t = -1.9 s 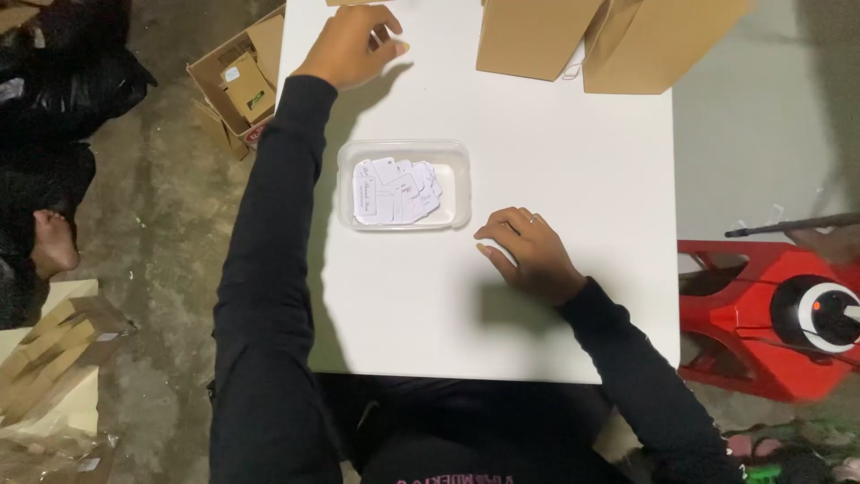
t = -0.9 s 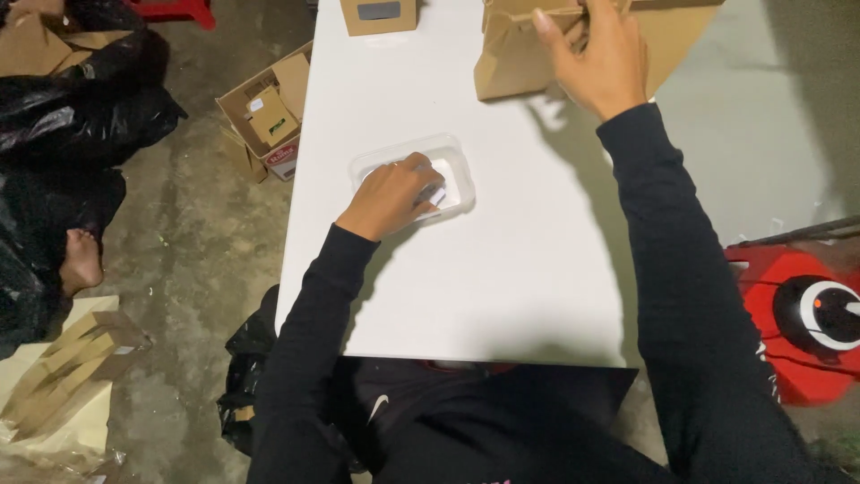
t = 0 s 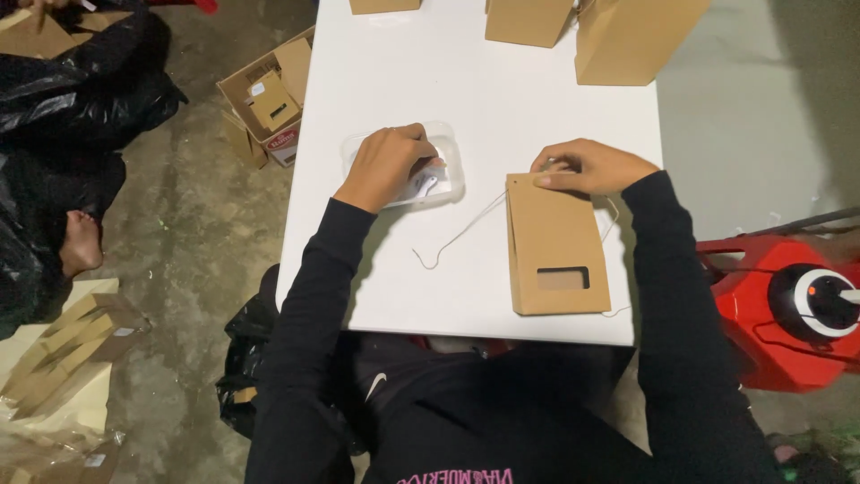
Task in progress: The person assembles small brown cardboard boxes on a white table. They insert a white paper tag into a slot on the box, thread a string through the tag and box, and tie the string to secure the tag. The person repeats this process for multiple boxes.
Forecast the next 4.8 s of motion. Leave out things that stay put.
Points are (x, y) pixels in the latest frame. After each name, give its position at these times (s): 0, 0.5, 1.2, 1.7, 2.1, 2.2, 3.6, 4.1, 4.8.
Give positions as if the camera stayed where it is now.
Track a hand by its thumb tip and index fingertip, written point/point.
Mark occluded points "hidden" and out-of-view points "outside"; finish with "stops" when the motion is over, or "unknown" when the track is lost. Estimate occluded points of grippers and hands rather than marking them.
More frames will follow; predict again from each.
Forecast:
brown cardboard box with window: (556, 245) (553, 241) (542, 247) stops
white paper tag: hidden hidden (525, 211) (541, 230) (535, 202) (528, 194) (499, 172) (499, 171) (509, 175)
thin twine string: (464, 229) (463, 224) (576, 196) (629, 188) (606, 187) (586, 184) (524, 176) (525, 175) (525, 185)
left hand: (422, 164)/(429, 165) (419, 161)/(417, 159) (526, 209)/(526, 201) (542, 225)/(528, 230) (535, 196)/(527, 206) (528, 189)/(521, 196) (507, 169)/(507, 167) (507, 167)/(506, 167) (514, 177)/(512, 159)
right hand: (537, 180)/(532, 177) (564, 179)/(562, 164) (588, 222)/(581, 206) (729, 195)/(729, 189) (683, 155)/(675, 148) (624, 143)/(614, 147) (524, 175)/(524, 176) (530, 175)/(531, 176) (526, 179)/(524, 180)

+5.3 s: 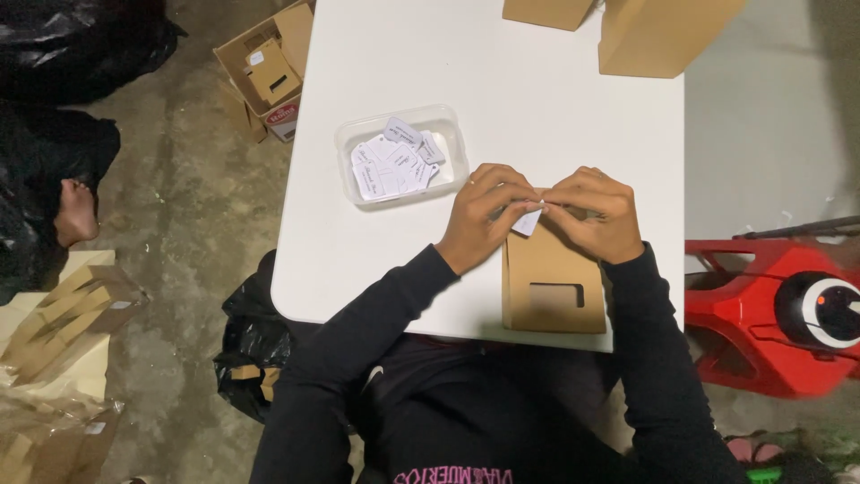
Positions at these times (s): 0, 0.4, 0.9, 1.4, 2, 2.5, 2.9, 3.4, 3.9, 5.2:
brown cardboard box with window: (552, 265) (552, 265) (552, 265) (552, 265) (552, 265) (552, 265) (552, 265) (551, 264) (548, 262) (537, 274)
white paper tag: (528, 221) (526, 226) (565, 253) (598, 222) hidden hidden hidden (620, 220) (620, 220) hidden
thin twine string: (543, 203) (541, 208) (535, 193) (538, 234) (536, 231) (536, 188) (536, 185) (521, 187) (514, 191) (517, 193)
left hand: (534, 201)/(538, 198) (538, 209)/(537, 206) (511, 192)/(511, 191) (530, 200)/(532, 200) (530, 197)/(537, 193) (527, 194)/(538, 187) (525, 186)/(533, 180) (498, 209)/(500, 204) (495, 208)/(498, 194) (506, 202)/(507, 206)
right hand: (538, 201)/(534, 196) (534, 237)/(531, 198) (559, 236)/(566, 242) (566, 228)/(542, 193) (551, 192)/(546, 164) (536, 197)/(530, 186) (537, 182)/(536, 181) (533, 183)/(539, 190) (528, 182)/(537, 191) (523, 193)/(526, 193)

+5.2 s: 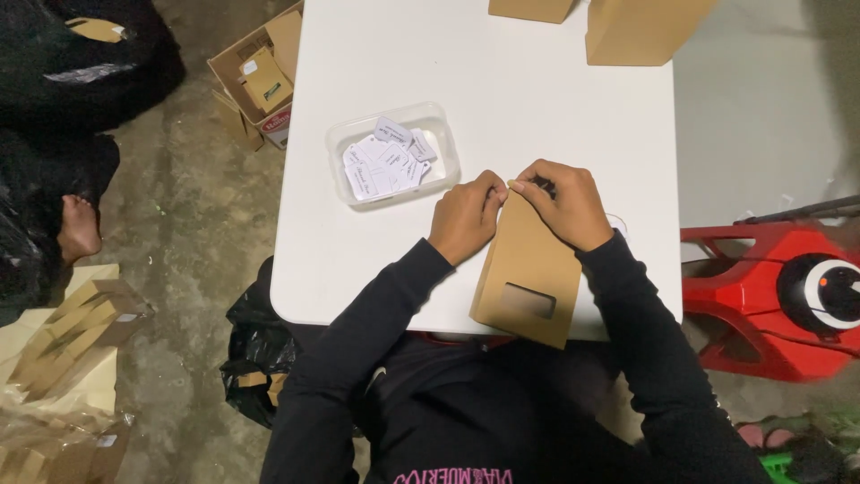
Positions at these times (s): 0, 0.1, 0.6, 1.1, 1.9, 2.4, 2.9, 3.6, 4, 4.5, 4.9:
brown cardboard box with window: (531, 265) (529, 265) (532, 260) (532, 262) (571, 262) (558, 263) (550, 265) stops
thin twine string: (508, 186) (508, 186) (514, 178) (529, 183) (504, 170) (509, 168) (514, 176) (516, 184) (508, 189) (507, 189) (522, 182)
left hand: (497, 195)/(498, 199) (495, 194)/(499, 197) (510, 193)/(511, 171) (508, 181)/(508, 181) (474, 163)/(475, 168) (489, 170)/(490, 175) (493, 172)/(494, 173) (502, 181)/(512, 173) (504, 184)/(494, 136) (513, 199)/(510, 141) (514, 184)/(523, 172)
right hand: (513, 185)/(516, 185) (513, 187)/(517, 185) (522, 176)/(526, 173) (499, 214)/(516, 174) (543, 195)/(532, 180) (515, 203)/(513, 203) (515, 209)/(526, 209) (526, 181)/(526, 179) (515, 190)/(516, 189) (516, 190)/(515, 188) (527, 180)/(524, 181)

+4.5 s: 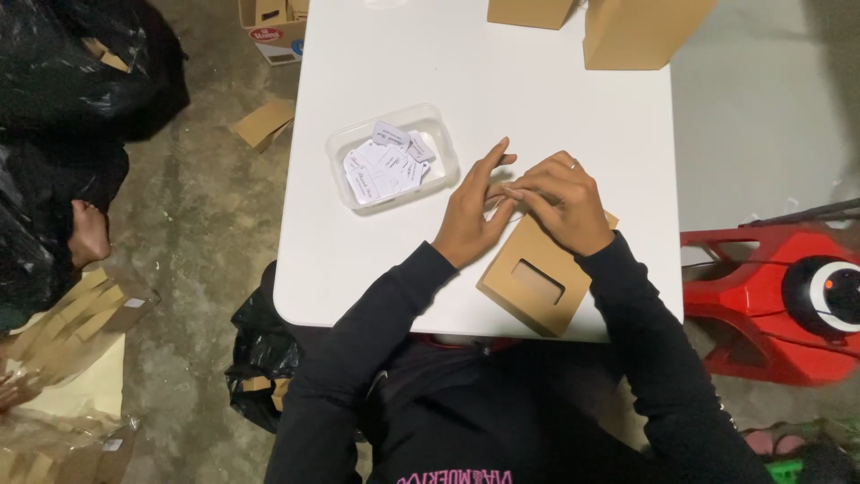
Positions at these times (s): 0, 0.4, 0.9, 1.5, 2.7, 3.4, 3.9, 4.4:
brown cardboard box with window: (544, 262) (544, 262) (544, 262) (544, 262) (536, 277) (537, 288) stops
thin twine string: (504, 190) (518, 183) (512, 188) (524, 198) (521, 196) (521, 178) (512, 206) (518, 191)
left hand: (511, 199)/(506, 143) (511, 185)/(520, 173) (516, 188)/(512, 178) (522, 202)/(518, 167) (518, 203)/(528, 186) (498, 168)/(510, 167) (504, 181)/(517, 199) (518, 194)/(520, 211)
right hand: (513, 191)/(512, 189) (523, 181)/(521, 181) (516, 191)/(512, 188) (528, 193)/(520, 181) (523, 195)/(524, 196) (529, 174)/(533, 178) (512, 186)/(512, 193) (522, 177)/(522, 184)

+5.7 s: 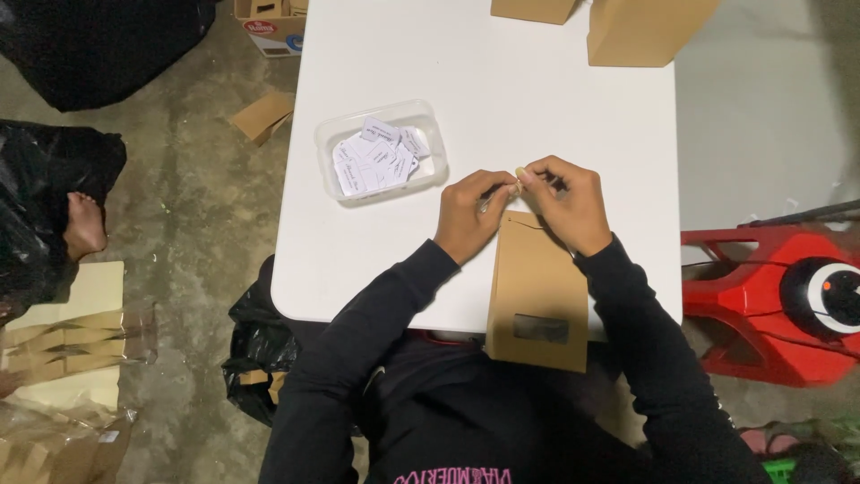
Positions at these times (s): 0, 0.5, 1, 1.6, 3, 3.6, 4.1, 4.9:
brown cardboard box with window: (539, 289) (539, 289) (539, 289) (539, 289) (538, 272) (542, 255) (536, 253) (555, 282)
white paper tag: hidden hidden hidden hidden (572, 225) (584, 225) (592, 214) hidden
thin twine string: (519, 186) (516, 186) (518, 186) (518, 185) (507, 182) (535, 190) (532, 194) (556, 232)
left hand: (512, 186)/(515, 181) (509, 182)/(514, 177) (516, 180)/(527, 183) (513, 184)/(518, 179) (534, 211)/(502, 140) (526, 197)/(482, 134) (518, 203)/(470, 148) (572, 273)/(546, 227)
right hand: (519, 173)/(520, 178) (524, 176)/(524, 180) (524, 176)/(528, 177) (524, 175)/(528, 180) (541, 200)/(548, 196) (587, 203)/(594, 179) (603, 207)/(624, 175) (601, 239)/(584, 218)

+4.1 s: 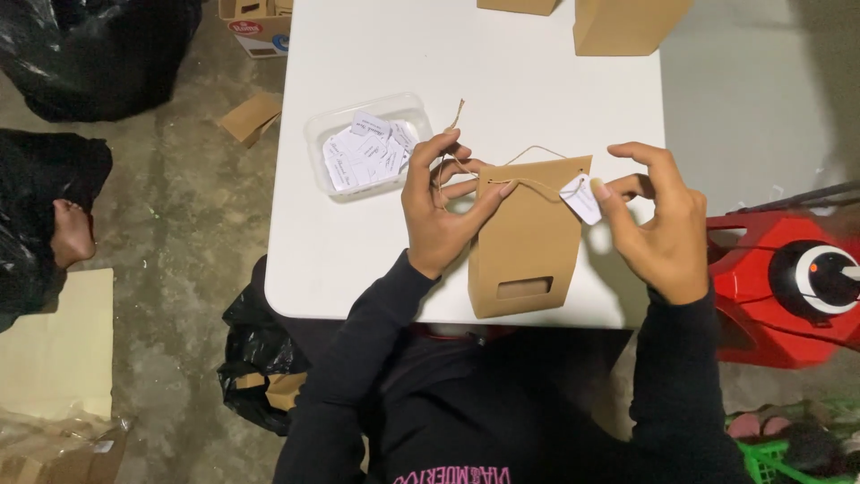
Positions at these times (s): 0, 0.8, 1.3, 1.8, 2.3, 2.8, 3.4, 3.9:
brown cardboard box with window: (527, 237) (547, 264) (532, 259) (546, 249) (543, 245) (551, 226) (544, 230) (519, 220)
white paper tag: (582, 199) hidden hidden hidden hidden (597, 227) (604, 236) hidden
thin twine string: (521, 180) (546, 216) (520, 206) (557, 220) (556, 237) (617, 146) (582, 192) (549, 197)
left hand: (508, 189)/(458, 135) (563, 257)/(536, 210) (545, 244)/(511, 186) (547, 249)/(521, 194) (543, 250)/(489, 243) (534, 242)/(484, 232) (541, 234)/(521, 218) (518, 221)/(503, 209)
right hand: (592, 191)/(612, 159) (591, 221)/(574, 201) (581, 233)/(556, 224) (624, 204)/(628, 191) (604, 220)/(604, 190) (740, 204)/(788, 129) (608, 235)/(607, 160) (586, 223)/(547, 143)

